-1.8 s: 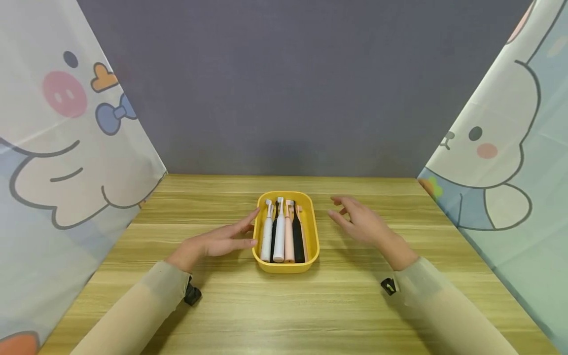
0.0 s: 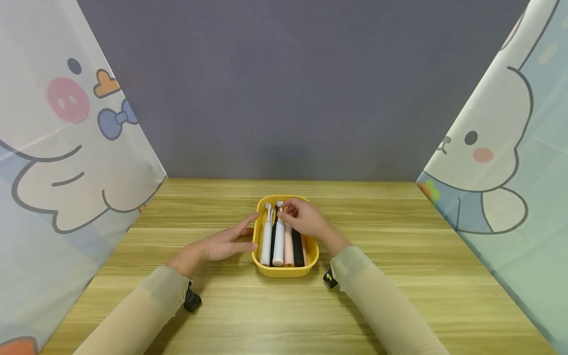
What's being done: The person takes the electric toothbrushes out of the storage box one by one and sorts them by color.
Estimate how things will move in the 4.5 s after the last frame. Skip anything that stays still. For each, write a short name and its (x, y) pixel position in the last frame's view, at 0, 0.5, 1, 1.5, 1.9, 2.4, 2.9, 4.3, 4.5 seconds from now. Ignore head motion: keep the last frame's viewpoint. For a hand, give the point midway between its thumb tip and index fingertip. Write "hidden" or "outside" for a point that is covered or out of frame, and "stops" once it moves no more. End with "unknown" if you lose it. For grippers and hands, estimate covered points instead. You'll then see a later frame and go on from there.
white electric toothbrush: (280, 235) (280, 235) (280, 234) (280, 232) (281, 230) (282, 227) stops

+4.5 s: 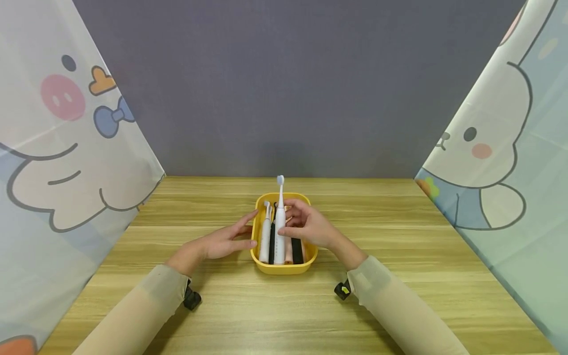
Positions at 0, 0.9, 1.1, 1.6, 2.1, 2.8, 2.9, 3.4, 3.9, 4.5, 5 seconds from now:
white electric toothbrush: (280, 221) (280, 221) (281, 221) (290, 210) (313, 196) (336, 185) (337, 184) (339, 185) (336, 188) (334, 191) (332, 191)
right hand: (276, 222) (278, 229) (278, 229) (288, 217) (309, 201) (332, 188) (334, 188) (337, 188) (336, 191) (333, 194) (332, 195)

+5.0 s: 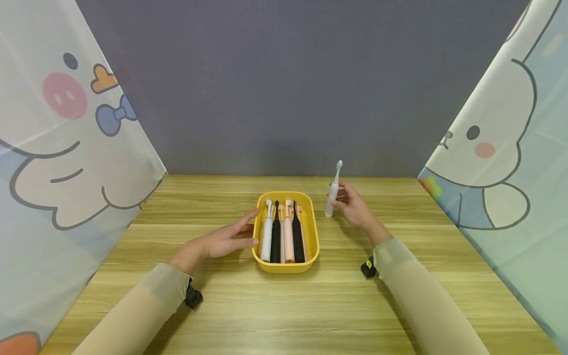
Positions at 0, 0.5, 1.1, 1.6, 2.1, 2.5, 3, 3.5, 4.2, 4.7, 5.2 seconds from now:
right hand: (333, 194) (333, 195) (332, 194) (332, 195) (333, 195) (338, 193) (352, 196) (355, 203) (338, 209) (317, 205) (294, 207)

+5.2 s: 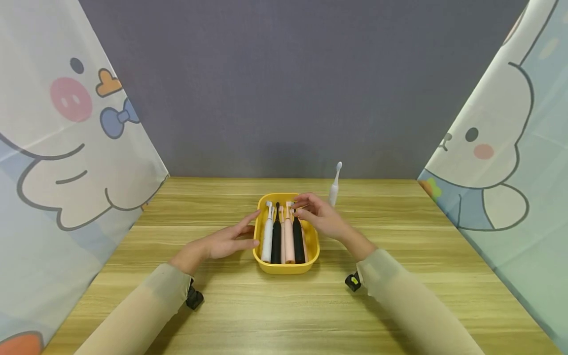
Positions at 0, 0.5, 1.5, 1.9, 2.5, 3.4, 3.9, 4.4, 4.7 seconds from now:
right hand: (294, 208) (283, 206) (274, 208) (273, 215) (270, 221) (271, 218) stops

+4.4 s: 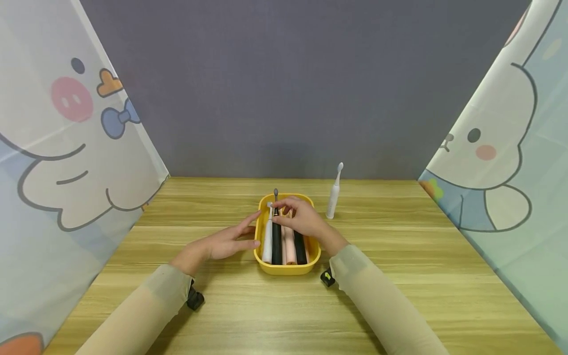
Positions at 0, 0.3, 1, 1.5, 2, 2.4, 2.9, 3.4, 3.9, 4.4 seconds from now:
black electric toothbrush: (277, 229) (277, 228) (278, 227) (280, 227) (278, 226) (278, 226) (278, 228) (281, 227) (288, 218) (297, 208)
right hand: (270, 215) (271, 215) (273, 216) (279, 215) (275, 229) (274, 233) (275, 236) (277, 234) (286, 224) (295, 212)

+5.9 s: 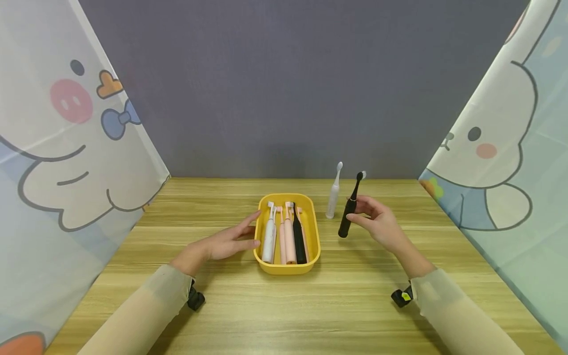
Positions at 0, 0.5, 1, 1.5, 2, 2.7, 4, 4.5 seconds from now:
black electric toothbrush: (351, 206) (370, 201) (377, 195) (376, 190) (374, 185) (364, 184) stops
right hand: (350, 209) (372, 202) (380, 195) (380, 189) (377, 184) (368, 182) (364, 183) (364, 184)

